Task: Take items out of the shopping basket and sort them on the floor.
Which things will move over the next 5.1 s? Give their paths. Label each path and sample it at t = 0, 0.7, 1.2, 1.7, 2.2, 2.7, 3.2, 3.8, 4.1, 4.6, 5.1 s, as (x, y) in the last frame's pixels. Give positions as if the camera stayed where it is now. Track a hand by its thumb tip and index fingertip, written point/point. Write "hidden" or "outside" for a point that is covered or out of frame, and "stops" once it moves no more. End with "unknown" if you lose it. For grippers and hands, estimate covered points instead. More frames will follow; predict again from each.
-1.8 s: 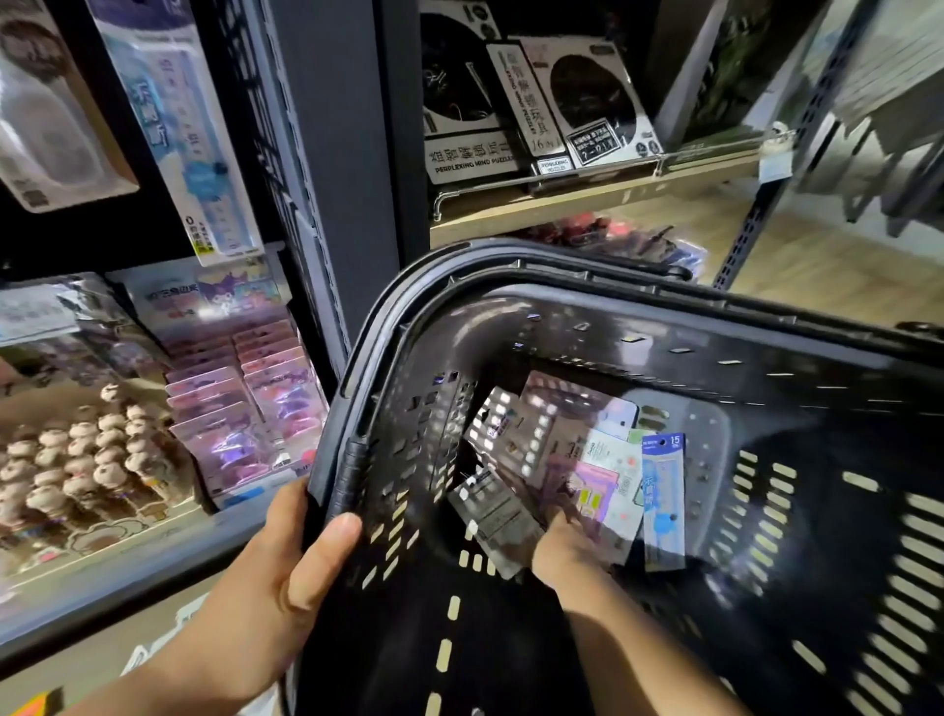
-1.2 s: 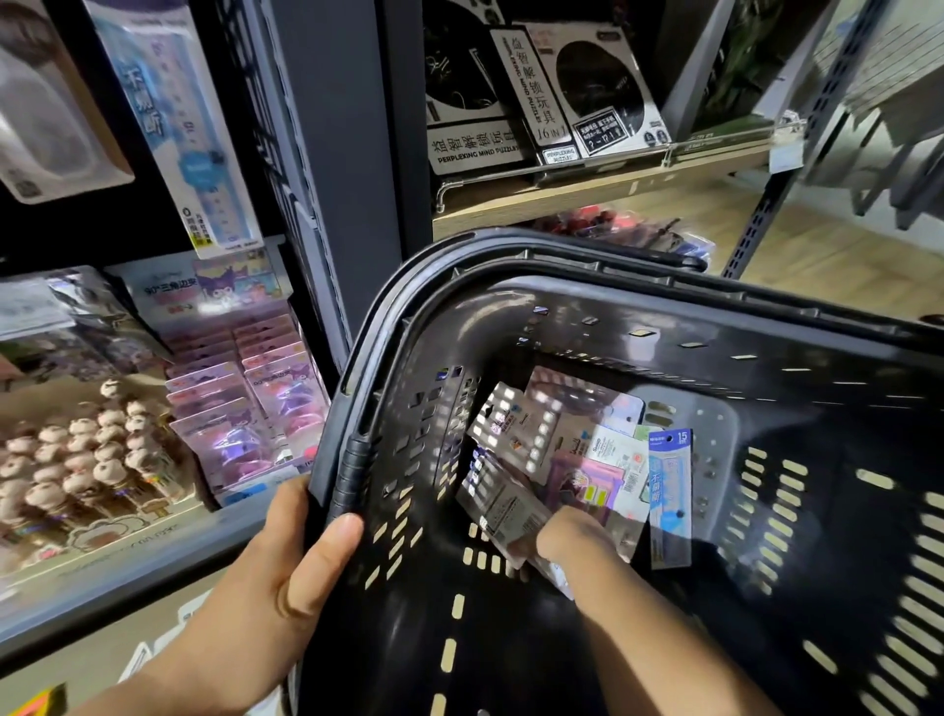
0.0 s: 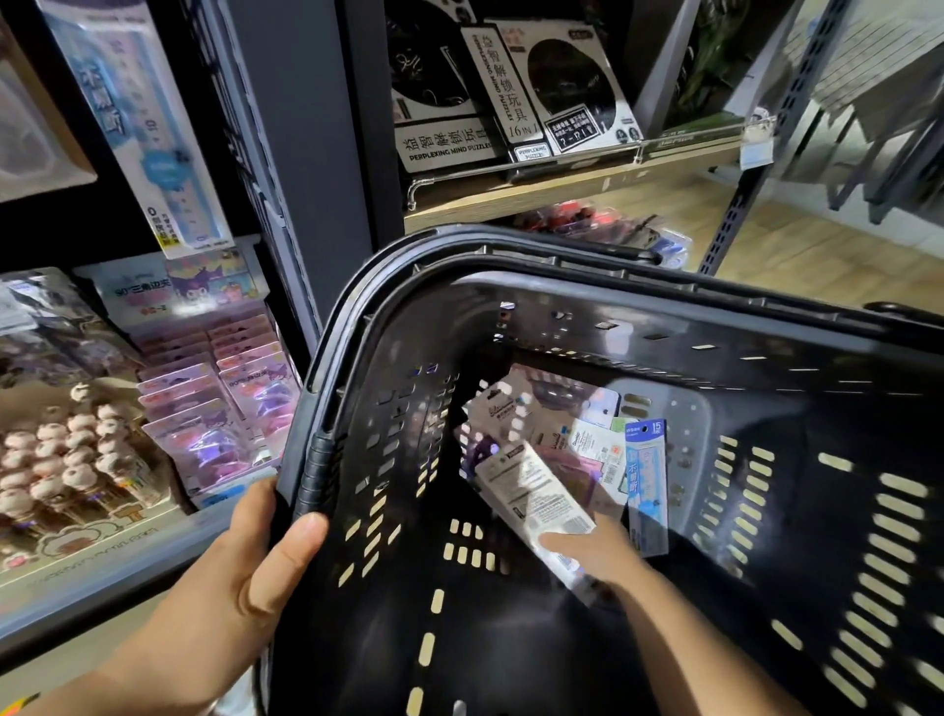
white correction tape pack: (534, 506) hidden hidden hidden (597, 490) (122, 170) hidden hidden outside outside (177, 664)
bunch of blue ruler packs: (646, 484) hidden hidden hidden (581, 524) hidden hidden hidden outside outside outside

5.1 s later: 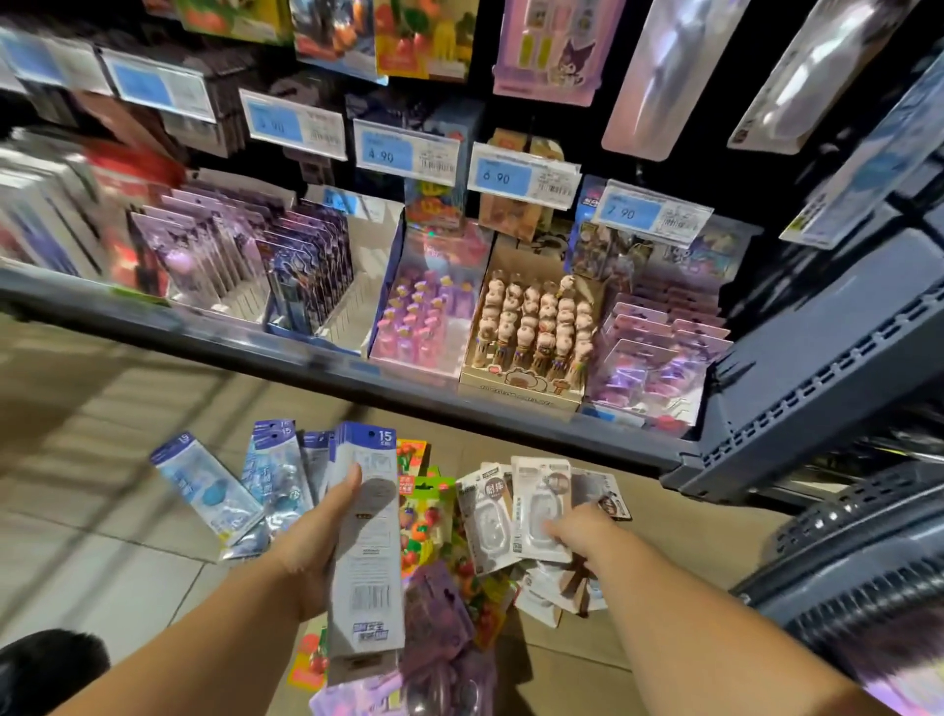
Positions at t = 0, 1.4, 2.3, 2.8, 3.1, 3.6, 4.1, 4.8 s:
bunch of blue ruler packs: (366, 539) (347, 468) (317, 498) (267, 545) (240, 505) (205, 522) stops
left hand: (362, 469)/(396, 502) (332, 444)/(355, 448) (330, 470)/(335, 482) (258, 533)/(256, 535) (242, 501)/(240, 505) (417, 449)/(421, 456) (753, 564)/(749, 583) (938, 638)/(821, 544)
right hand: (540, 527)/(555, 524) (412, 449)/(395, 449) (344, 480)/(346, 464) (319, 534)/(318, 518) (338, 506)/(358, 467) (461, 428)/(454, 443) (725, 420)/(701, 426) outside

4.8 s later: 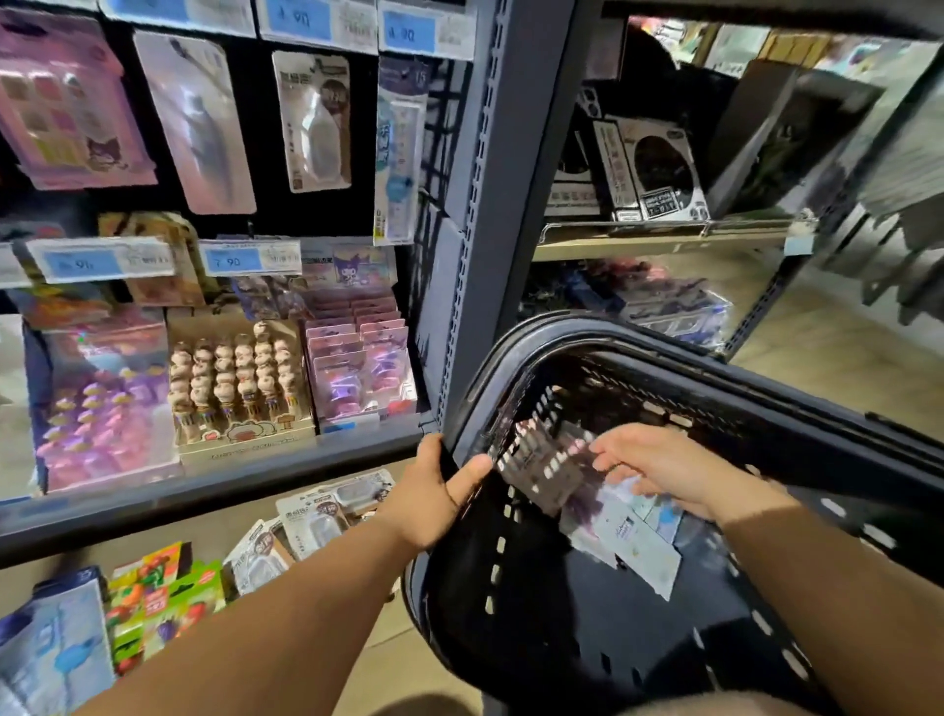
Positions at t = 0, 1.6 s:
left hand: (496, 456)/(461, 436) (559, 347)/(524, 373)
right hand: (603, 448)/(590, 456) (623, 505)/(628, 495)

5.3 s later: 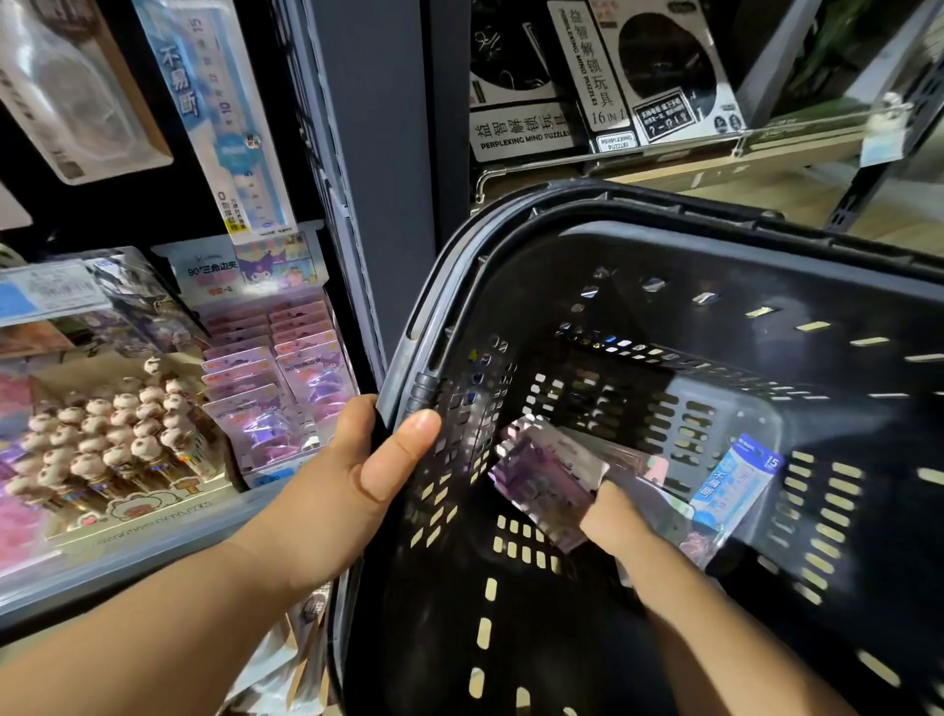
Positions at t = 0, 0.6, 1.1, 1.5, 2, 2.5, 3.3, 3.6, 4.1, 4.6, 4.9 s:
purple Kuromi eraser pack: (549, 480) (617, 458) hidden hidden hidden outside outside outside outside stops
purple Kuromi eraser pack: hidden (736, 374) hidden hidden hidden outside outside outside outside outside hidden
purple Kuromi eraser pack: hidden (574, 333) outside hidden outside outside outside outside outside outside outside
left hand: (424, 417)/(409, 396) (442, 385)/(389, 297) outside unknown
right hand: (585, 515)/(586, 505) (667, 530)/(619, 446) outside/(110, 303) unknown

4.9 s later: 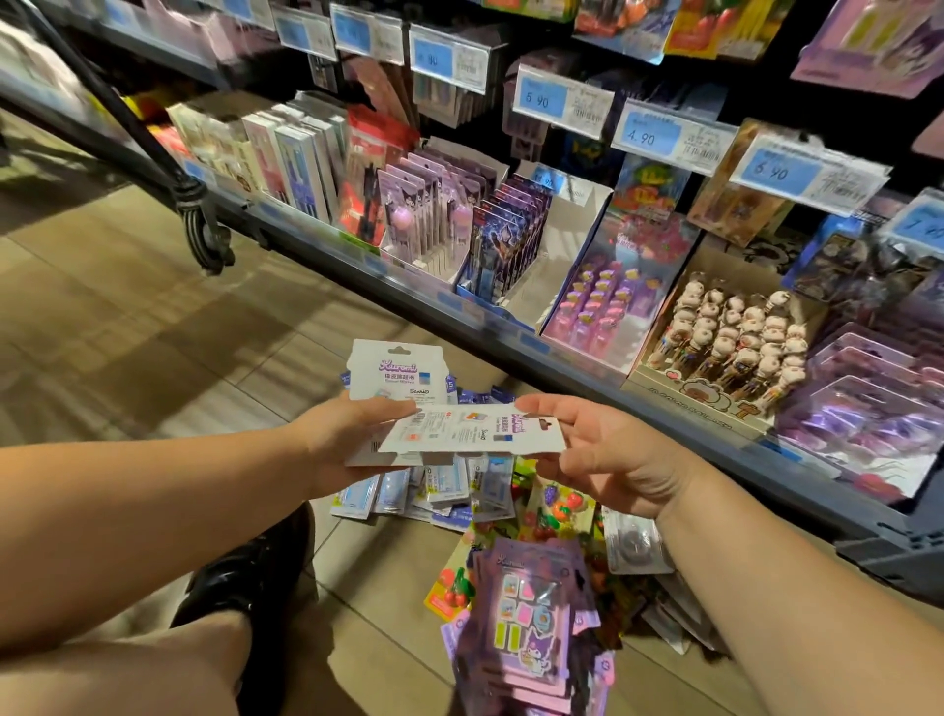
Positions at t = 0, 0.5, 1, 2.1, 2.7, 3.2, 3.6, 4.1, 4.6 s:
purple Kuromi eraser pack: (472, 431) (489, 447) (494, 469) (537, 609) (544, 624) (544, 624) (544, 624) (544, 624) hidden
purple Kuromi eraser pack: (397, 387) (429, 388) (438, 410) (434, 458) (462, 463) (496, 438) (495, 444) (517, 509) (555, 592)
left hand: (413, 415)/(422, 403) (442, 426)/(450, 427) (460, 448)/(461, 434) (420, 462)/(427, 456) (445, 465)/(459, 455) (478, 437)/(465, 420) (461, 396)/(506, 436) (471, 499)/(470, 495) (484, 582)/(483, 551)
right hand: (559, 479)/(513, 415) (548, 386)/(551, 425) (518, 464)/(519, 433) (552, 586)/(562, 547) (507, 463)/(505, 465) (528, 403)/(478, 423) (500, 435)/(501, 427) (535, 502)/(536, 494) (566, 580)/(580, 570)

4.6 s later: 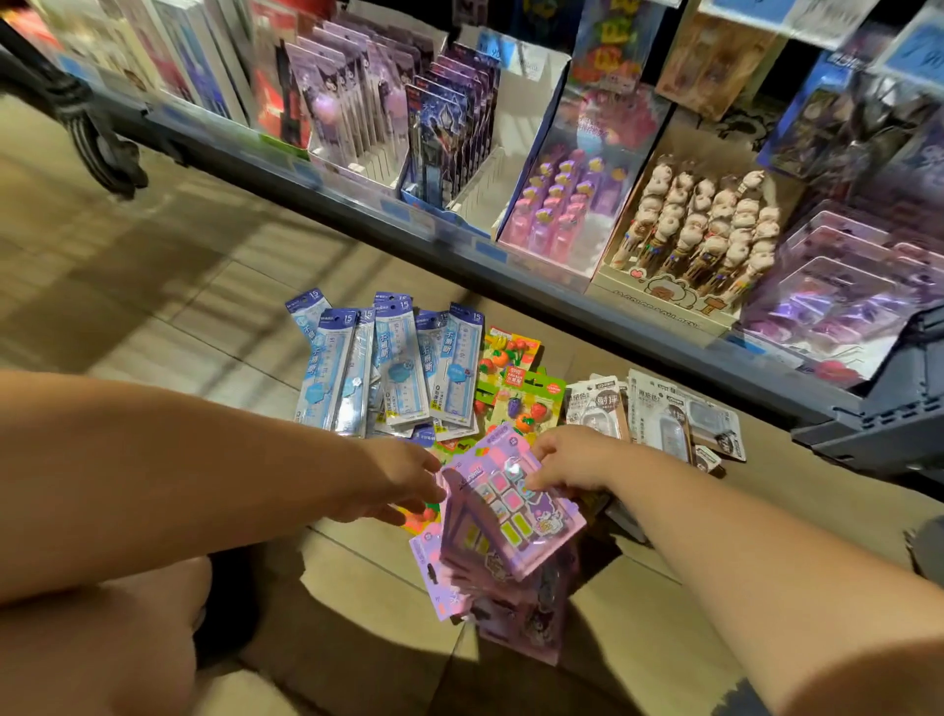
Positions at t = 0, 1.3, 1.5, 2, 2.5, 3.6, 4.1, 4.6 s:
purple Kuromi eraser pack: (512, 499) (523, 535) hidden hidden hidden hidden hidden hidden
left hand: (441, 496)/(442, 467) (836, 362)/(785, 369) outside outside outside outside outside outside
right hand: (527, 488)/(541, 477) (918, 212)/(901, 260) outside outside outside outside outside outside

